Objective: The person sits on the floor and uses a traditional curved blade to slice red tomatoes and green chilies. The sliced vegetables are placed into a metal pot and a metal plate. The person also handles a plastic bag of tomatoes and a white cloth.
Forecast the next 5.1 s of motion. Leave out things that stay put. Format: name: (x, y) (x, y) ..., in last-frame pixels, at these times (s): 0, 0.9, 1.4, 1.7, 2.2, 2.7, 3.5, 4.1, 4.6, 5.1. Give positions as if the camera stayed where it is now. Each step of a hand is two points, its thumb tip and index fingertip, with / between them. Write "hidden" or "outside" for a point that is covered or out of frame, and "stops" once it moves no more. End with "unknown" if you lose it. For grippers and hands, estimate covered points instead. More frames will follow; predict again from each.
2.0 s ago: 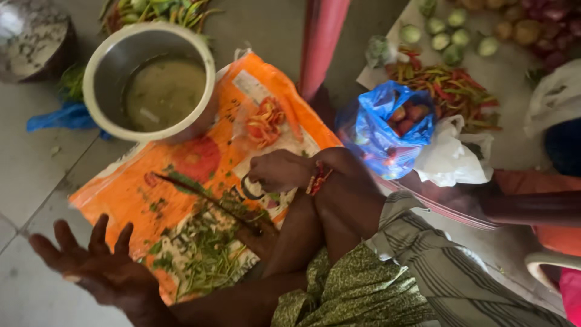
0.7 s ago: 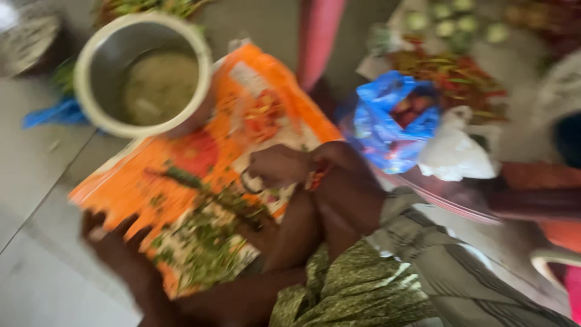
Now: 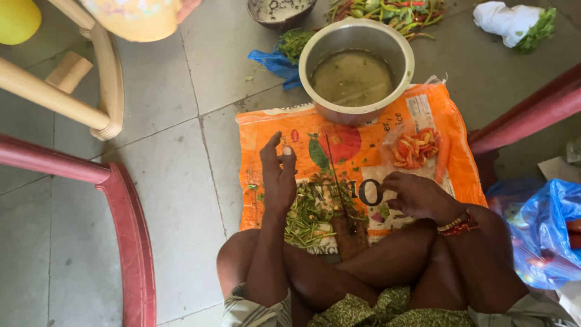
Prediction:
worn speckled metal bowl: (281, 11) (281, 11) (281, 11) (281, 11) (281, 11) (281, 11) (281, 11) hidden hidden (169, 15)
left hand: (288, 149)/(278, 134) (292, 149)/(281, 137) (297, 149)/(285, 139) (297, 149)/(286, 139) (299, 150)/(290, 141) (307, 150)/(297, 141) (323, 138)/(314, 127) (279, 145)/(282, 147) (299, 146)/(300, 150) (255, 147)/(256, 150)
right hand: (391, 205)/(381, 191) (390, 209)/(379, 192) (394, 207)/(385, 194) (393, 209)/(385, 193) (398, 210)/(387, 197) (400, 133)/(429, 92) (370, 91)/(385, 71) (296, 38)/(292, 22) (302, 26)/(301, 22) (239, 60)/(239, 55)

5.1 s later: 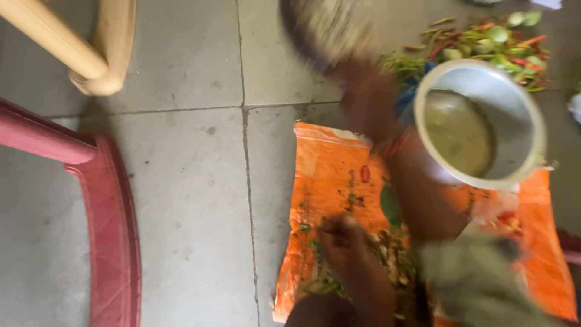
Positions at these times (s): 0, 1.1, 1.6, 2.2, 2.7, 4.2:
worn speckled metal bowl: (329, 29) (321, 178) (290, 190) stops
left hand: (354, 216)/(347, 215) (485, 264)/(443, 239) outside outside outside outside
right hand: (343, 92)/(344, 85) outside outside outside outside outside

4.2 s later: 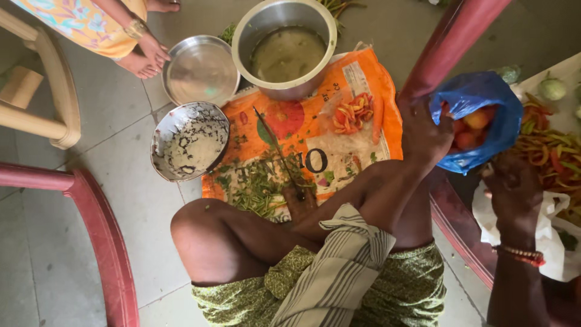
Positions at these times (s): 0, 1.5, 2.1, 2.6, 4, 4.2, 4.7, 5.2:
blue plastic bag of tomatoes: (474, 123) (463, 99) stops
round steel plate: (202, 72) (181, 61) (172, 41) (164, 98) (285, 143) (288, 142) (288, 141) (297, 145)
bunch of tomato slices: (353, 113) (353, 113) (353, 113) (353, 113) (343, 103) (347, 104) (342, 97) (314, 151)
left hand: (448, 107)/(428, 93) (169, 130)/(165, 130) (180, 122)/(178, 123) (187, 148)/(179, 143) (255, 159)/(265, 155) (259, 159)/(266, 157) (261, 157)/(270, 152) (263, 167)/(267, 162)
right hand: (487, 173)/(501, 162) (221, 66)/(227, 67) (203, 30)/(208, 29) (245, 106)/(246, 108) (347, 110)/(343, 96) (358, 107)/(354, 97) (350, 99)/(348, 87) (336, 105)/(331, 93)

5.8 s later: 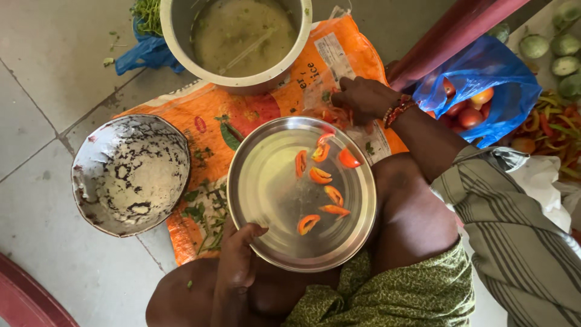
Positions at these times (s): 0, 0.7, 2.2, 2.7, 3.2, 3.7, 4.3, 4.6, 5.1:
round steel plate: (301, 193) (305, 195) (292, 208) (283, 210) (288, 206) (289, 205) (283, 207) (283, 210) (276, 202)
bunch of tomato slices: (324, 180) (325, 176) (307, 191) (302, 190) (306, 184) (309, 185) (302, 185) (301, 187) (299, 179)
left hand: (257, 230)/(257, 208) (257, 228)/(260, 208) (238, 244)/(244, 224) (223, 249)/(226, 229) (233, 247)/(238, 224) (234, 244)/(237, 222) (229, 248)/(234, 223) (229, 249)/(236, 225) (217, 251)/(214, 226)
right hand: (356, 120)/(338, 104) (350, 166)/(327, 144) (346, 112)/(338, 107) (325, 128)/(314, 123) (339, 128)/(332, 124) (342, 150)/(320, 132) (332, 133)/(326, 129) (343, 121)/(341, 113) (354, 132)/(348, 122)

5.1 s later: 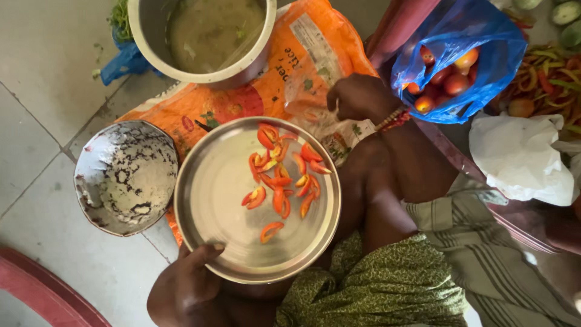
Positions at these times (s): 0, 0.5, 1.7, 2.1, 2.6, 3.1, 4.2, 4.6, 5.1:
round steel plate: (258, 200) (255, 198) outside (335, 2) (365, 13) stops
bunch of tomato slices: (282, 174) (278, 169) (339, 10) (344, 16) (368, 30) stops
white plastic bag: (519, 157) (519, 157) (519, 157) (519, 157) (519, 157) (519, 157) (524, 185) (456, 207) (497, 229)
left hand: (213, 251)/(211, 227) (213, 253)/(219, 234) (250, 224)/(258, 190) (258, 216)/(264, 185) (275, 179)/(270, 171) (266, 204)/(254, 192) (273, 205)/(262, 193) (455, 206)/(461, 175) (511, 208)/(507, 179)
right hand: (339, 119)/(332, 109) (340, 171)/(300, 133) (359, 29)/(352, 27) (343, 35)/(349, 28) (316, 54)/(319, 43) (457, 111)/(455, 99) (480, 233)/(485, 205) (433, 260)/(435, 233) (510, 254)/(503, 240)

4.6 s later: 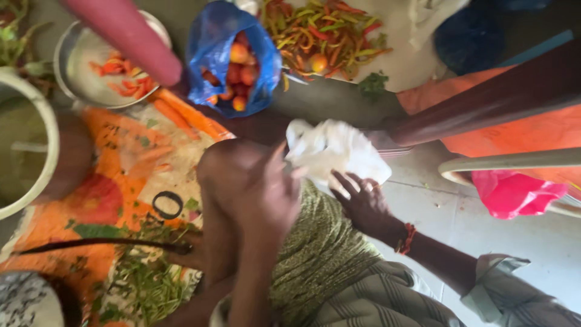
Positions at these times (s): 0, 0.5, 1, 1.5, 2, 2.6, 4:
white plastic bag: (338, 154) (349, 165) (345, 167) (348, 178) (342, 191) (358, 180) (364, 192)
small bunch of green herb leaves: (373, 85) (373, 85) (366, 85) (350, 100) (360, 171) hidden (364, 179)
left hand: (298, 172)/(283, 145) (339, 145)/(323, 124) (321, 163)/(320, 132) (325, 193)/(334, 177) (329, 218)/(342, 202) (331, 213)/(342, 198) (322, 234)/(333, 226)
right hand: (345, 209)/(332, 188) (370, 177)/(360, 168) (362, 94)/(360, 79) (363, 105)/(359, 88) (377, 175)/(373, 156) (469, 261)/(443, 229) (370, 184)/(364, 172)

